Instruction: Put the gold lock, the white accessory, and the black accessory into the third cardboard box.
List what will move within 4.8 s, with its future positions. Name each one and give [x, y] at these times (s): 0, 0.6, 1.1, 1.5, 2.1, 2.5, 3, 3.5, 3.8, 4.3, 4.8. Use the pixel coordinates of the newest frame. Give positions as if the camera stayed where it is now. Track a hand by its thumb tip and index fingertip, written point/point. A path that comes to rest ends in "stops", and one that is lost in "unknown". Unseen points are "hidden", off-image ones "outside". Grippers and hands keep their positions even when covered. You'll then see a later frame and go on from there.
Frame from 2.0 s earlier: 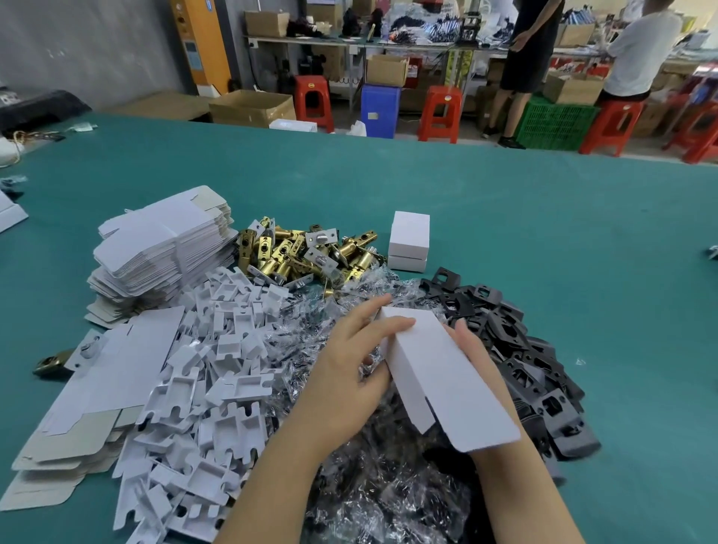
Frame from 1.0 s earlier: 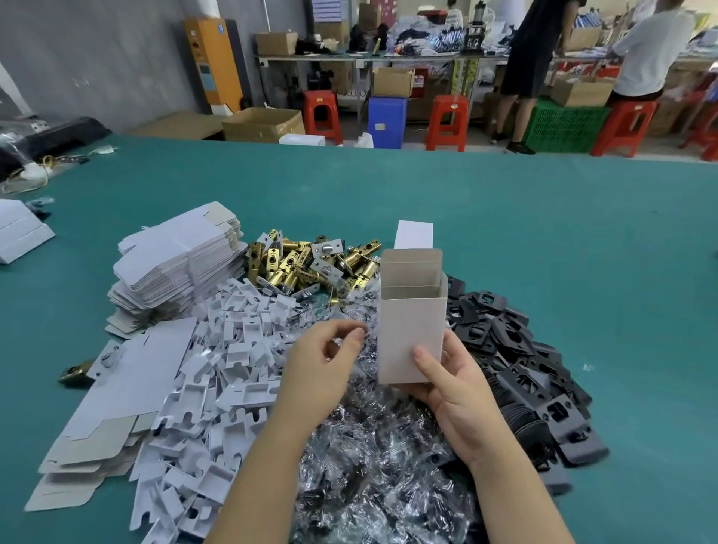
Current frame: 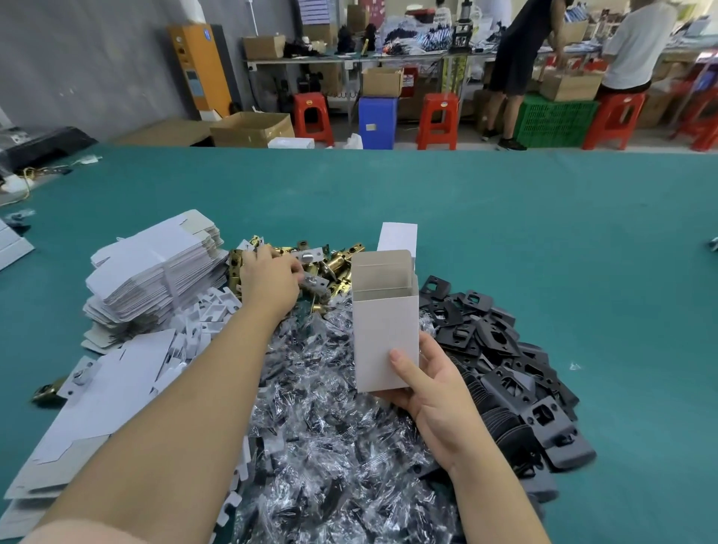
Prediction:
white cardboard box: [386, 330] [387, 330] [390, 328] [389, 328] [385, 330] [380, 332] [381, 332] [367, 336] [361, 339] [359, 346] [364, 339]
gold lock latch: hidden [299, 271] [326, 336] [330, 336] [304, 232] [364, 271] [369, 282] hidden hidden hidden hidden
white plastic accessory: hidden hidden hidden hidden hidden hidden hidden hidden hidden [245, 351] [248, 308]
left hand: [299, 269]/[300, 271] [290, 251]/[299, 256] [333, 339]/[327, 338] [349, 324]/[330, 325] [283, 208]/[284, 201] [359, 254]/[354, 249] [377, 290]/[372, 283] [343, 277]/[348, 284] [274, 285]/[275, 299] [247, 367]/[258, 328] [252, 308]/[261, 279]
right hand: [390, 354]/[391, 330] [392, 354]/[391, 330] [393, 353]/[392, 329] [393, 351]/[392, 329] [386, 354]/[388, 328] [380, 355]/[384, 327] [383, 350]/[383, 324] [376, 360]/[383, 327] [369, 360]/[383, 333] [365, 363]/[378, 336] [370, 360]/[384, 330]

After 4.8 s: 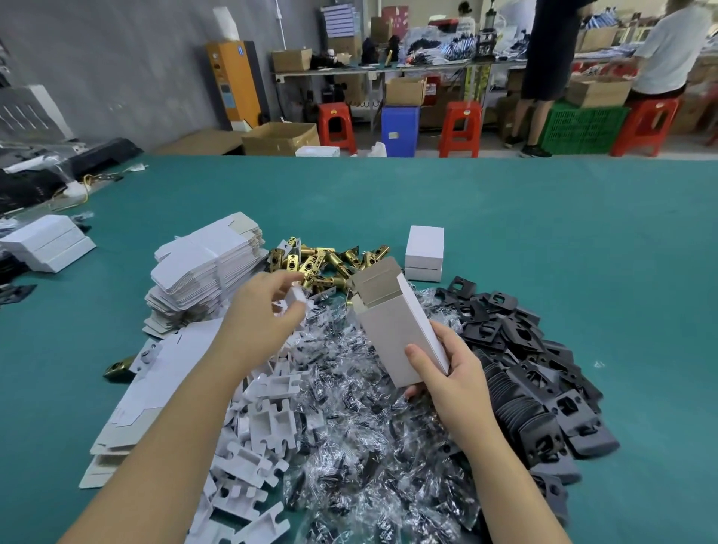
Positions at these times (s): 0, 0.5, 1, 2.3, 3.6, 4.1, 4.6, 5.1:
white cardboard box: [399, 328] [408, 323] [409, 323] [408, 330] hidden hidden [413, 357] [404, 328]
white plastic accessory: [295, 298] [353, 290] [357, 268] hidden hidden hidden hidden hidden
black plate accessory: hidden hidden hidden hidden hidden [548, 373] [474, 287] [394, 281]
left hand: [299, 298]/[306, 273] [366, 294]/[365, 282] [363, 274]/[366, 263] [390, 282]/[417, 261] [551, 393]/[535, 358] [554, 370]/[543, 369] [449, 273]/[466, 273] [382, 262]/[393, 259]
right hand: [405, 346]/[418, 320] [417, 341]/[423, 315] stops

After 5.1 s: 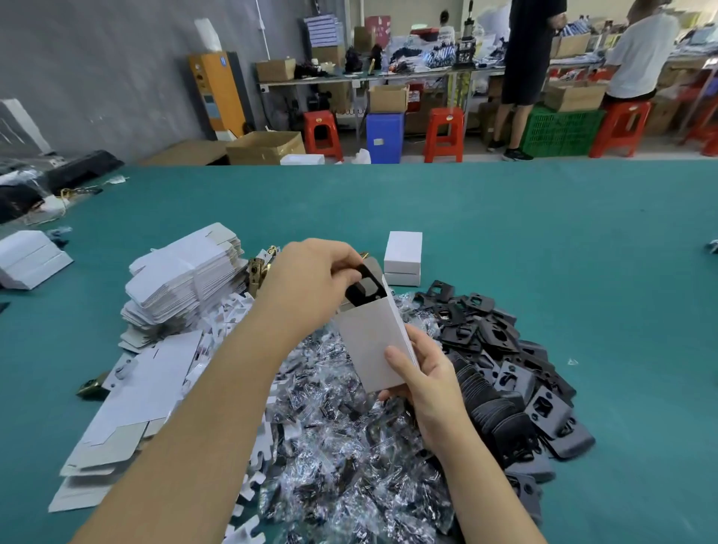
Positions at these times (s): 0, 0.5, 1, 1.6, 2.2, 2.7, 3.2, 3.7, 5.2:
white cardboard box: [376, 333] [387, 328] [401, 320] [405, 320] [401, 321] [385, 325] [390, 323] [398, 322] [395, 328]
small clear bag of screws: hidden hidden hidden [335, 325] [308, 294] [371, 270] [377, 264] hidden hidden
left hand: [352, 269]/[363, 266] [385, 285]/[400, 297] [342, 248]/[366, 244] [328, 326]/[333, 305] [296, 291]/[303, 279] [354, 265]/[363, 258] [364, 252]/[372, 249] [395, 283]/[407, 285] [397, 283]/[410, 287]
right hand: [385, 345]/[387, 323] [393, 341]/[394, 319] [407, 338]/[402, 320] [411, 335]/[407, 321] [409, 336]/[406, 319] [396, 342]/[396, 319] [401, 340]/[400, 318] [404, 338]/[399, 318] [398, 343]/[399, 317]

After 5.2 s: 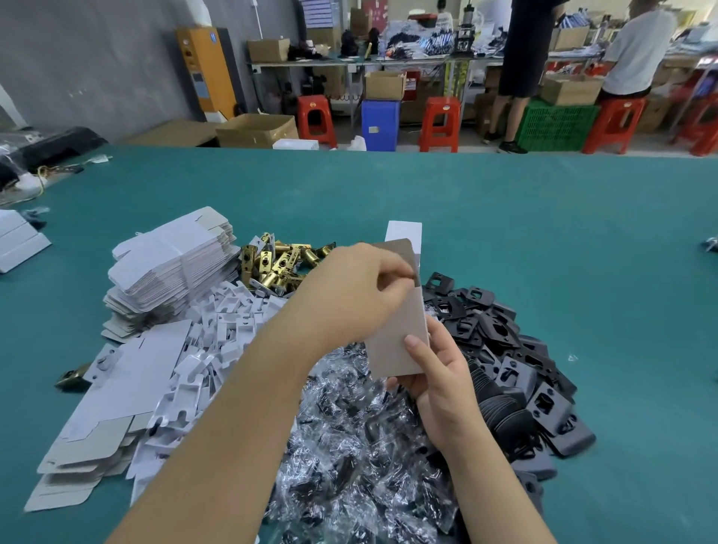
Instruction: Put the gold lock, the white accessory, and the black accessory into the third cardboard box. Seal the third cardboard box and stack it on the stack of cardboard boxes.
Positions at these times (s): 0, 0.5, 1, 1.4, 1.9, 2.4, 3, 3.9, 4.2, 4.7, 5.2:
white cardboard box: [398, 322] [396, 316] [369, 346] [368, 352] [365, 358] [360, 358] [365, 360] stops
left hand: [403, 274]/[417, 280] [367, 311]/[357, 262] [355, 335]/[339, 280] [355, 336]/[350, 308] [347, 321]/[344, 323] [335, 315]/[343, 294] [358, 331]/[359, 334] [365, 342]/[376, 318] [365, 336]/[373, 318] [356, 326]/[373, 316] [358, 338]/[367, 320]
right hand: [402, 338]/[402, 310] [401, 331]/[401, 314] [389, 347]/[399, 299] [388, 354]/[387, 321] [388, 345]/[381, 323] [384, 343]/[375, 323] [398, 339]/[391, 323] [393, 339]/[386, 322] [395, 335]/[387, 322] stops

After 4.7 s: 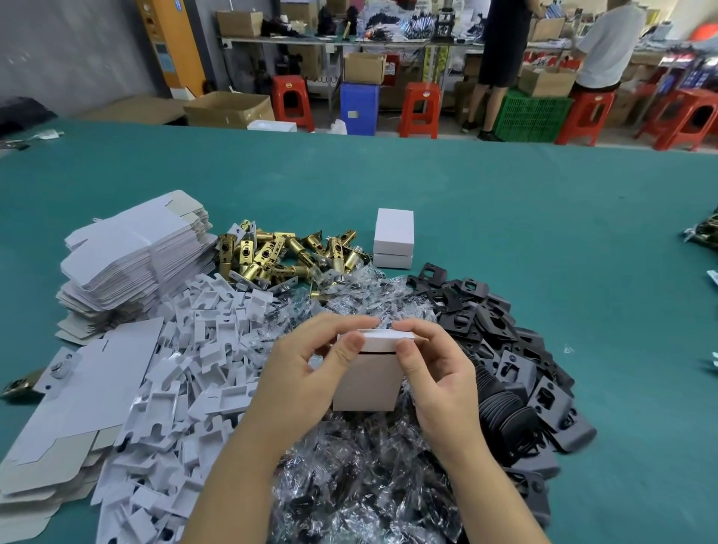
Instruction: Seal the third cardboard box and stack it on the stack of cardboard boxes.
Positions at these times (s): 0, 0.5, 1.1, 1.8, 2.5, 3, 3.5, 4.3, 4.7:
white cardboard box: [370, 369] [369, 368] [366, 370] [363, 371] [365, 369] [364, 364] [393, 337] [411, 343] [414, 336]
left hand: [360, 326]/[377, 314] [360, 338]/[370, 318] [351, 345]/[373, 325] [354, 350]/[373, 332] [352, 359]/[372, 333] [361, 357]/[368, 297] [369, 363]/[385, 313] [371, 338]/[366, 319] [379, 351]/[386, 366]
right hand: [400, 337]/[392, 325] [399, 339]/[392, 326] [401, 337]/[389, 318] [393, 343]/[380, 327] [385, 352]/[378, 327] [361, 362]/[367, 330] [441, 317]/[382, 321] [446, 323]/[412, 314] [444, 318]/[406, 311]

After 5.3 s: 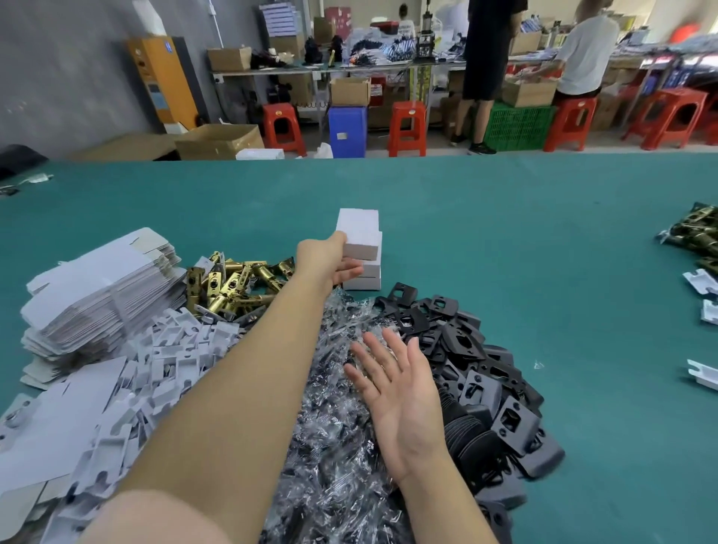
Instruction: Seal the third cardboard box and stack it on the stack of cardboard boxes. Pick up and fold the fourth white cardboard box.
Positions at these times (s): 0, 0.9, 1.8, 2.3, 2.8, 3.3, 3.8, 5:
flat white cardboard box blank: [50, 432] [50, 432] [50, 432] [50, 432] [48, 458] [25, 475] [89, 322] [320, 400]
left hand: [344, 241]/[340, 248] [333, 253]/[339, 270] [114, 381]/[98, 373] [99, 384]/[96, 369] [108, 383]/[98, 376] [85, 376]/[89, 385] [157, 257]/[180, 238] [360, 364]/[288, 309]
right hand: [410, 337]/[384, 327] [357, 350]/[341, 341] [318, 399]/[313, 375] [321, 398]/[317, 366] [322, 396]/[318, 365] [320, 399]/[318, 364] [351, 378]/[341, 361] [366, 389]/[320, 380]

